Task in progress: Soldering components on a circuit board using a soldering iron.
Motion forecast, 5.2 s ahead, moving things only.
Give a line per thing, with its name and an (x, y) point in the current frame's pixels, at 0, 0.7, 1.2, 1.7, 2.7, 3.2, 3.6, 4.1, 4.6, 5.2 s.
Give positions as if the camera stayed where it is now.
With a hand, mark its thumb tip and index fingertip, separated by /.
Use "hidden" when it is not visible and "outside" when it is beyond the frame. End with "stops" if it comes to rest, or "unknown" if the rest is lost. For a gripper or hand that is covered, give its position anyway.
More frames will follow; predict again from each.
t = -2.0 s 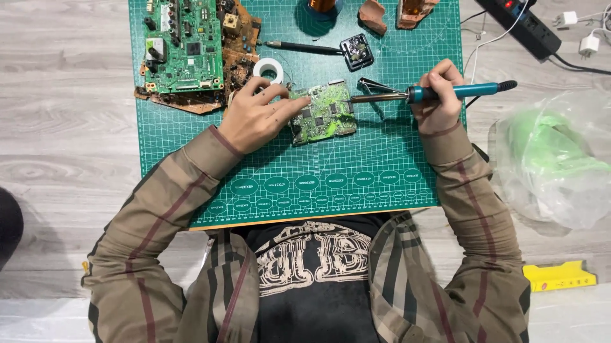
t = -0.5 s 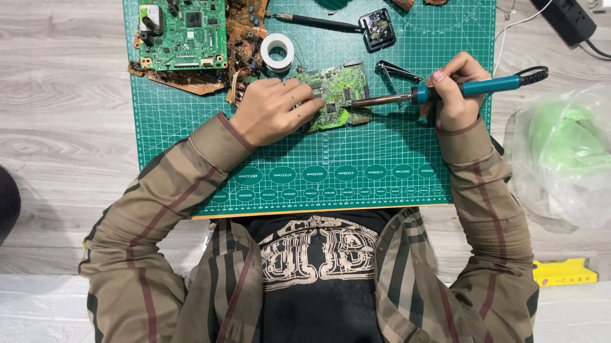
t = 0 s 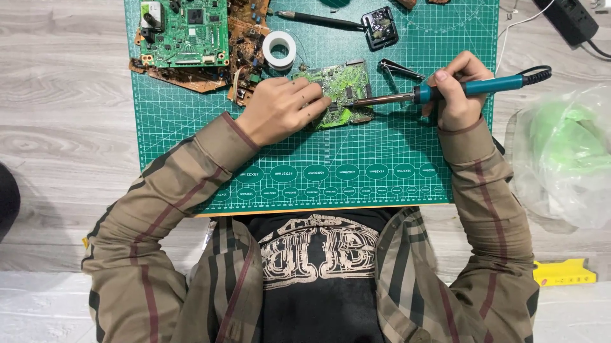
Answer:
teal soldering iron: (442, 91) (443, 92) (442, 93) (444, 92) (442, 93) (443, 92) (444, 91) (433, 92) stops
left hand: (321, 97)/(326, 98) (324, 98)/(327, 99) (324, 100)/(329, 99) (325, 100)/(328, 99) (318, 91)/(314, 91) (315, 89)/(313, 89) (313, 93)/(312, 90) (307, 85)/(311, 82) (315, 87)/(313, 84) (312, 87)/(314, 84)
right hand: (440, 72)/(447, 79) (443, 73)/(451, 80) (441, 74)/(448, 80) (442, 74)/(451, 79) (439, 76)/(446, 82) (442, 74)/(450, 80) (443, 73)/(450, 80) (431, 79)/(437, 82) (427, 78)/(436, 80) (423, 80)/(432, 80)

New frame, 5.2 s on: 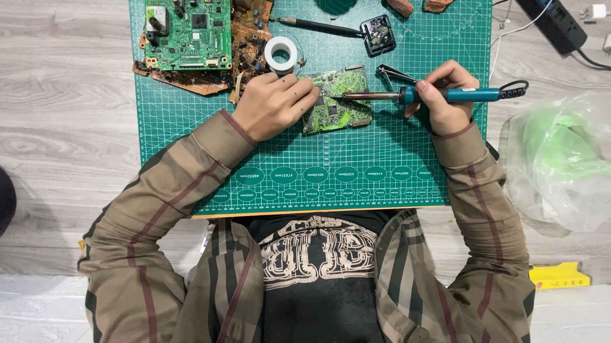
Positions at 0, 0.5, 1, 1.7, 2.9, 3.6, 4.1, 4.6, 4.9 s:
teal soldering iron: (426, 95) (425, 96) (426, 95) (429, 93) (427, 94) (438, 90) (432, 91) stops
right hand: (420, 84)/(428, 84) (419, 85)/(427, 86) (422, 83)/(430, 85) (424, 81)/(432, 83) (423, 81)/(431, 84) (437, 74)/(444, 80) (428, 78)/(435, 81) stops

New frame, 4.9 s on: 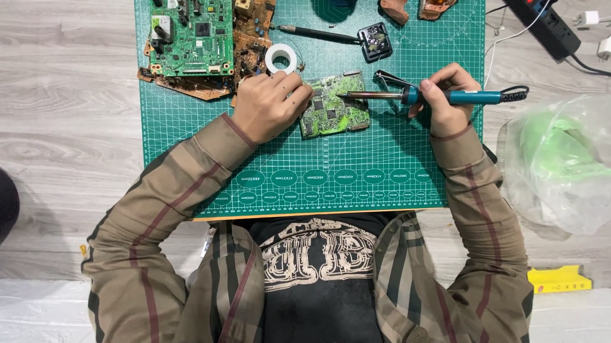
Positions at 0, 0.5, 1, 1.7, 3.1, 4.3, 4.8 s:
right hand: (424, 82)/(432, 87) (417, 84)/(421, 87) (409, 88)/(414, 88) (408, 87)/(414, 88) (411, 87)/(415, 88) (414, 88)/(419, 91) (417, 87)/(423, 91)

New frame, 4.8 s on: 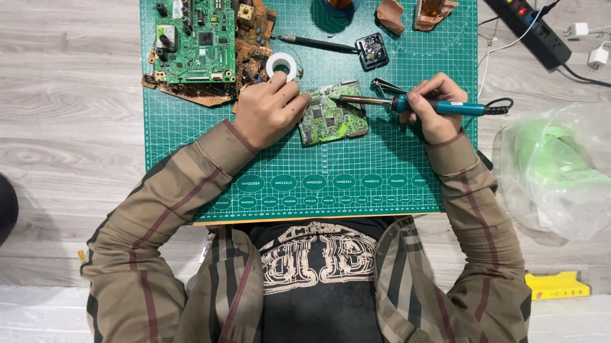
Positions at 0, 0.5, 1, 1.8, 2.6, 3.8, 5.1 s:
teal soldering iron: (416, 105) (418, 105) (420, 101) (424, 100) (423, 100) (425, 97) (438, 93)
right hand: (412, 94)/(418, 98) (414, 92)/(420, 96) (417, 89)/(422, 94) (421, 85)/(426, 93) (422, 85)/(424, 94) (425, 82)/(427, 90) (439, 73)/(441, 86)

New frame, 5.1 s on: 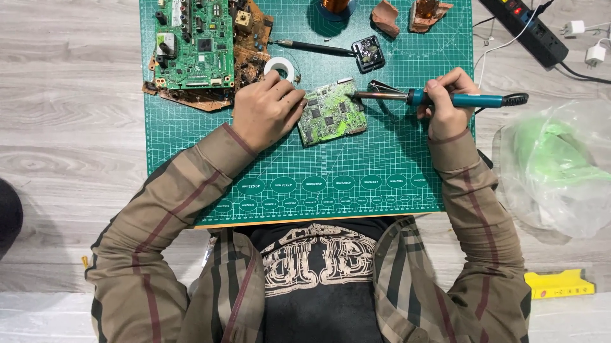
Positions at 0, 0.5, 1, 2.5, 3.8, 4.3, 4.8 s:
teal soldering iron: (432, 98) (436, 97) (436, 98) (433, 97) (431, 98) (431, 89) (433, 83)
left hand: (305, 94)/(301, 93) (302, 93)/(301, 91) (301, 93)/(303, 90) (302, 93)/(304, 89) (302, 93)/(304, 87) (302, 89)/(302, 84) (301, 87)/(303, 78)
right hand: (433, 79)/(436, 91) (439, 76)/(439, 89) (438, 78)/(440, 91) (436, 77)/(439, 89) (431, 78)/(433, 90) (432, 69)/(433, 81) (433, 64)/(435, 77)

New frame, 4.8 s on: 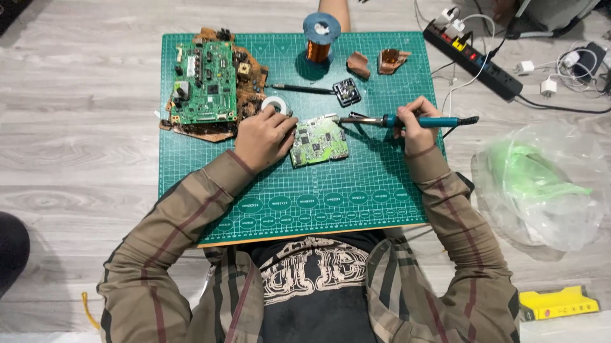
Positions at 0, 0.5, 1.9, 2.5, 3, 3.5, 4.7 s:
teal soldering iron: (404, 121) (409, 113) (414, 102) (404, 106) (405, 108) (403, 109) (400, 120)
right hand: (402, 106)/(405, 116) (419, 95)/(409, 104) (422, 90)/(418, 92) (405, 95)/(403, 92) (406, 97)/(403, 96) (401, 102)/(400, 99) (395, 108)/(396, 109)

